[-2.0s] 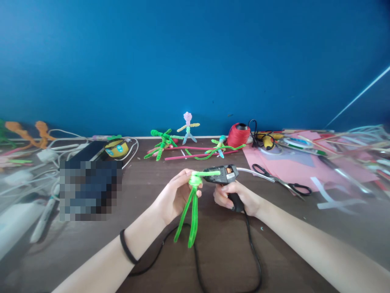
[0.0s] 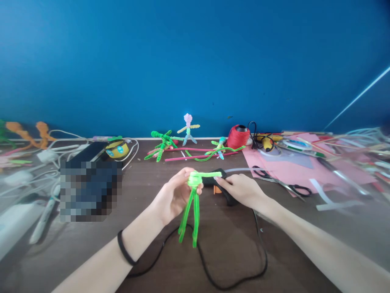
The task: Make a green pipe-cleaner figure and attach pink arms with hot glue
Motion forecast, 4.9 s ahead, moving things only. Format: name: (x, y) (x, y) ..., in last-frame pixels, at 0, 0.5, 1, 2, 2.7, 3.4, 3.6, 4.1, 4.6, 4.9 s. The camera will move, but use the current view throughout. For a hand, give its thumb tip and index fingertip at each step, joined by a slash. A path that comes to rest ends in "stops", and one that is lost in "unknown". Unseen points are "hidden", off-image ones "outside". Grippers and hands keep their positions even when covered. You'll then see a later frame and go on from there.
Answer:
green pipe-cleaner figure with long loose strands: (194, 194) (197, 197) (201, 202) (204, 201) (208, 205) (211, 215) (212, 216) (207, 207) (206, 200) (205, 198)
left hand: (191, 173)/(193, 176) (196, 178)/(198, 180) (202, 183)/(203, 186) (208, 179)/(203, 183) (212, 184)/(211, 187) (218, 194)/(213, 191) (219, 194)/(215, 188) (211, 180)/(212, 181) (221, 189)/(210, 180) (217, 181)/(215, 181)
right hand: (217, 178)/(230, 194) (219, 181)/(216, 182) (216, 189)/(218, 192) (217, 191)/(217, 194) (220, 192)/(220, 194) (221, 199)/(213, 192) (219, 199)/(212, 197) (219, 190)/(208, 189) (223, 184)/(213, 184) (223, 185)/(218, 185)

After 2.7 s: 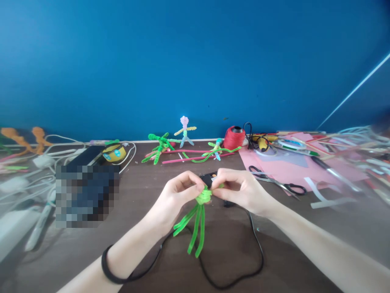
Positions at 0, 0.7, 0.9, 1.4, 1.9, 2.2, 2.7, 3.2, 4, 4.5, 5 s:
green pipe-cleaner figure with long loose strands: (200, 207) (203, 216) (204, 217) (199, 209) (199, 202) (198, 200) (198, 198) (195, 197) (196, 199) (200, 198) (199, 202)
left hand: (204, 186)/(203, 189) (209, 195)/(205, 193) (211, 196)/(207, 190) (203, 182)/(205, 183) (212, 191)/(203, 182) (208, 183)/(207, 183) (207, 182)/(211, 184) (204, 181)/(206, 182) (201, 178)/(203, 183) (203, 185)/(207, 182) (207, 186)/(209, 184)
right hand: (212, 193)/(213, 195) (212, 200)/(205, 194) (211, 200)/(205, 198) (211, 191)/(201, 191) (216, 185)/(206, 186) (215, 186)/(210, 187) (215, 185)/(211, 187) (213, 186)/(208, 187) (214, 187)/(209, 192) (216, 189)/(213, 179) (216, 189)/(207, 189)

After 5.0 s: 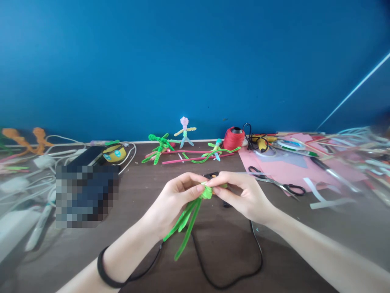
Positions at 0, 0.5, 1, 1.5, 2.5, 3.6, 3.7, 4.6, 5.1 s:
green pipe-cleaner figure with long loose strands: (199, 202) (199, 203) (200, 202) (199, 201) (191, 192) (187, 185) (187, 186) (190, 188) (191, 188)
black hot glue gun: (212, 177) (212, 177) (212, 177) (212, 177) (218, 185) (236, 165) (236, 166) (232, 173) (232, 173)
left hand: (207, 187)/(208, 184) (209, 190)/(208, 188) (206, 189)/(209, 186) (207, 187)/(207, 185) (192, 174)/(193, 172) (187, 171)/(187, 167) (188, 172)/(187, 167) (190, 176)/(191, 171) (191, 176)/(192, 172)
right hand: (215, 189)/(207, 190) (214, 191)/(204, 191) (215, 191)/(205, 190) (214, 191)/(206, 186) (218, 174)/(228, 187) (236, 191)/(222, 179) (234, 188)/(224, 183) (220, 192)/(230, 199) (220, 191)/(230, 199)

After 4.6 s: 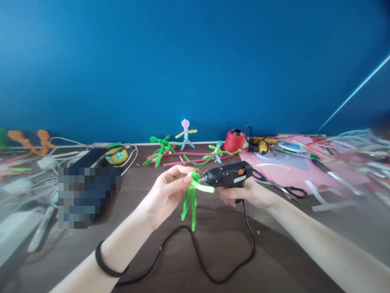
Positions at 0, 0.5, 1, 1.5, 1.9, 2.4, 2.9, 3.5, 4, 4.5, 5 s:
black hot glue gun: (232, 176) (232, 175) (232, 175) (231, 175) (231, 175) (231, 175) (231, 175) (233, 169) (218, 181) stops
right hand: (221, 194)/(231, 201) (221, 193)/(231, 201) (223, 193)/(231, 200) (220, 193)/(230, 201) (221, 193)/(229, 201) (221, 193)/(228, 200) (220, 191)/(226, 199) (224, 180)/(224, 183) (214, 179)/(212, 185) (220, 177)/(224, 190) (217, 190)/(213, 181)

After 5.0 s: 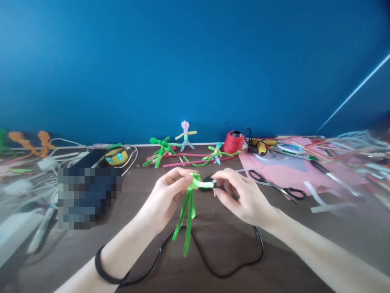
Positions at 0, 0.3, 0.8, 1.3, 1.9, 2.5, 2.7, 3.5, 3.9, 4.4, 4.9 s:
green pipe-cleaner figure with long loose strands: (191, 195) (196, 200) (199, 202) (201, 204) (204, 209) (203, 210) (203, 210) (202, 202) (202, 203) (199, 203) (200, 207)
left hand: (193, 176)/(192, 177) (202, 184)/(202, 182) (205, 186)/(205, 184) (205, 190)/(205, 188) (206, 194)/(208, 191) (207, 192)/(213, 191) (208, 190)/(205, 191) (214, 198)/(206, 183) (212, 198)/(210, 190) (208, 192)/(208, 188) (209, 193)/(210, 190)
right hand: (216, 190)/(213, 182) (217, 201)/(214, 200) (221, 196)/(221, 201) (218, 191)/(223, 196) (216, 192)/(225, 199) (213, 199)/(220, 199) (214, 198)/(215, 193) (214, 192)/(213, 181) (214, 192)/(216, 182) (217, 191)/(218, 192) (216, 193)/(225, 192)

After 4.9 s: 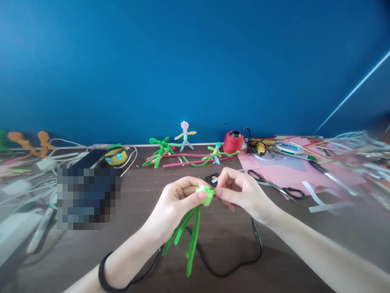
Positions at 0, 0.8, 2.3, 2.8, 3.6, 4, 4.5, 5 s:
green pipe-cleaner figure with long loose strands: (199, 206) (203, 209) (202, 200) (204, 199) (209, 206) (209, 204) (202, 193) (190, 182)
left hand: (207, 193)/(208, 190) (211, 196)/(217, 193) (208, 193)/(212, 181) (208, 193)/(213, 181) (215, 204)/(220, 181) (214, 205)/(218, 179) (205, 194)/(208, 173) (194, 185)/(195, 169)
right hand: (214, 192)/(223, 191) (216, 196)/(220, 189) (213, 199)/(204, 190) (214, 197)/(205, 192) (214, 199)/(215, 198) (215, 198)/(220, 195) (216, 185)/(215, 185) (218, 190)/(227, 191)

